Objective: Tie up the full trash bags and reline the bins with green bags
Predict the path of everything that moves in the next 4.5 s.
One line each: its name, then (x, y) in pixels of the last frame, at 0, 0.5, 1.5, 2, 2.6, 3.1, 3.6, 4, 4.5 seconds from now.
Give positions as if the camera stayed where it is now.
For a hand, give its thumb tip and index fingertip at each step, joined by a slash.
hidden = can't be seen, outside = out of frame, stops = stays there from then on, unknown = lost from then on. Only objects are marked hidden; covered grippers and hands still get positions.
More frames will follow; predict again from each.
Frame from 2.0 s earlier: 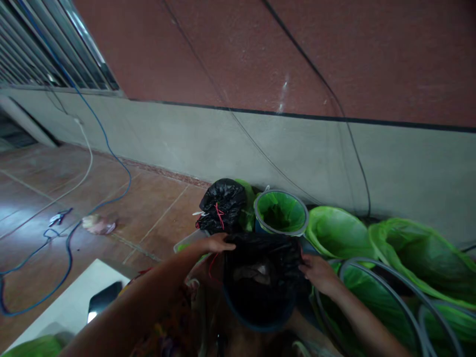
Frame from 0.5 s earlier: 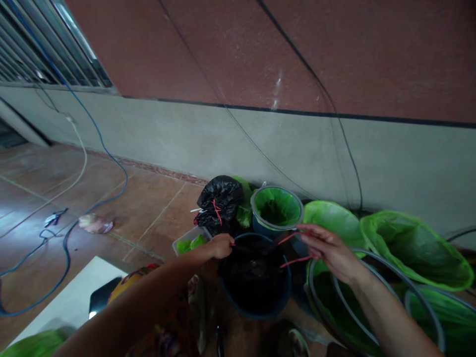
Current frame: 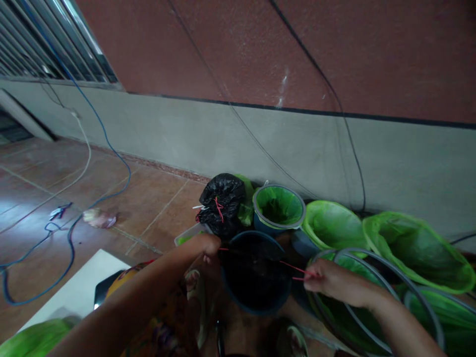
right hand: (306, 288)/(314, 295) (272, 249)/(270, 262) (261, 225)/(255, 229) (256, 245)/(250, 234) (261, 239)/(254, 237) (255, 247)/(256, 253) (254, 243)/(248, 245) (253, 248)/(251, 252) (265, 244)/(259, 246)

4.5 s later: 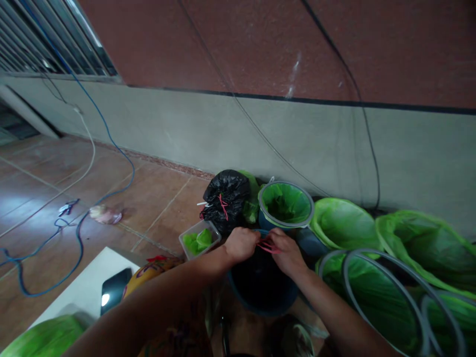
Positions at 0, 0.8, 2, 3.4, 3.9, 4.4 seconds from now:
black trash bag with red drawstring: (263, 277) (262, 271) (261, 274) (262, 276) (258, 266) (255, 275)
left hand: (255, 241)/(254, 244) (265, 236)/(261, 240) (257, 248)/(261, 247) (250, 257)/(251, 254) (251, 278)/(254, 243) (258, 263)/(261, 262)
right hand: (273, 244)/(265, 246) (269, 236)/(267, 240) (263, 247)/(261, 252) (271, 247)/(268, 251) (265, 275)/(259, 245) (262, 271)/(256, 250)

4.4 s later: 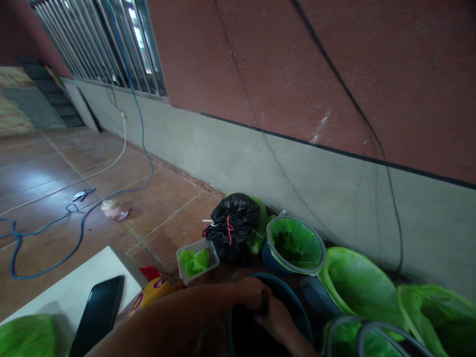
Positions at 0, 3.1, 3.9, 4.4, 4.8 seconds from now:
black trash bag with red drawstring: (254, 322) (203, 214) stops
green plastic bin liner: (195, 261) (195, 261) (195, 261) (198, 254) (201, 249)
left hand: (258, 307)/(261, 306) (204, 224)/(206, 222) unknown
right hand: (260, 318)/(257, 289) (223, 229)/(223, 230) (260, 351)/(253, 346) unknown

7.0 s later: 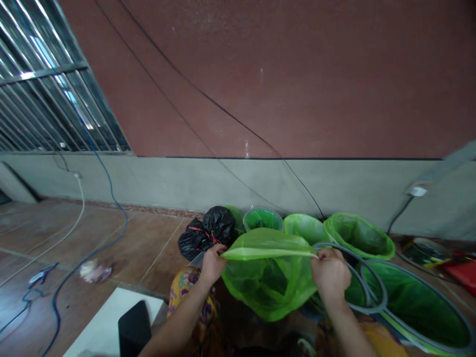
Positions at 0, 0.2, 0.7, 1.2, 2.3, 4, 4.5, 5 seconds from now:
green plastic bin liner: (268, 273) (269, 277) (282, 294) (285, 284) (274, 298) (261, 284) stops
left hand: (228, 259)/(229, 251) (241, 260)/(241, 251) (243, 256)/(248, 253) (237, 261)/(240, 255) (253, 254)/(257, 233) (253, 271)/(253, 271) (249, 271)/(247, 264) (243, 273)/(240, 262)
right hand: (318, 256)/(317, 261) (303, 270)/(305, 270) (260, 255)/(256, 244) (306, 235)/(303, 234) (264, 233)/(261, 238) unknown

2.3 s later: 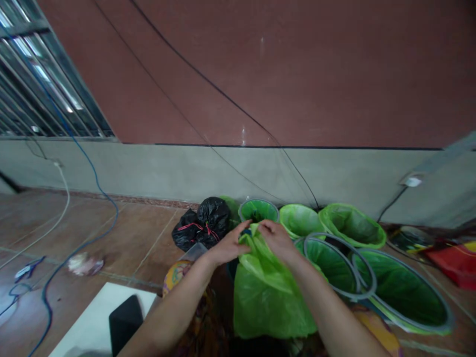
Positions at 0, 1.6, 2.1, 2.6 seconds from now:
green plastic bin liner: (269, 290) (254, 262) (254, 262) (252, 265)
left hand: (249, 248)/(252, 225) (247, 261)/(248, 260) (244, 261)/(242, 254) (238, 263)/(235, 252)

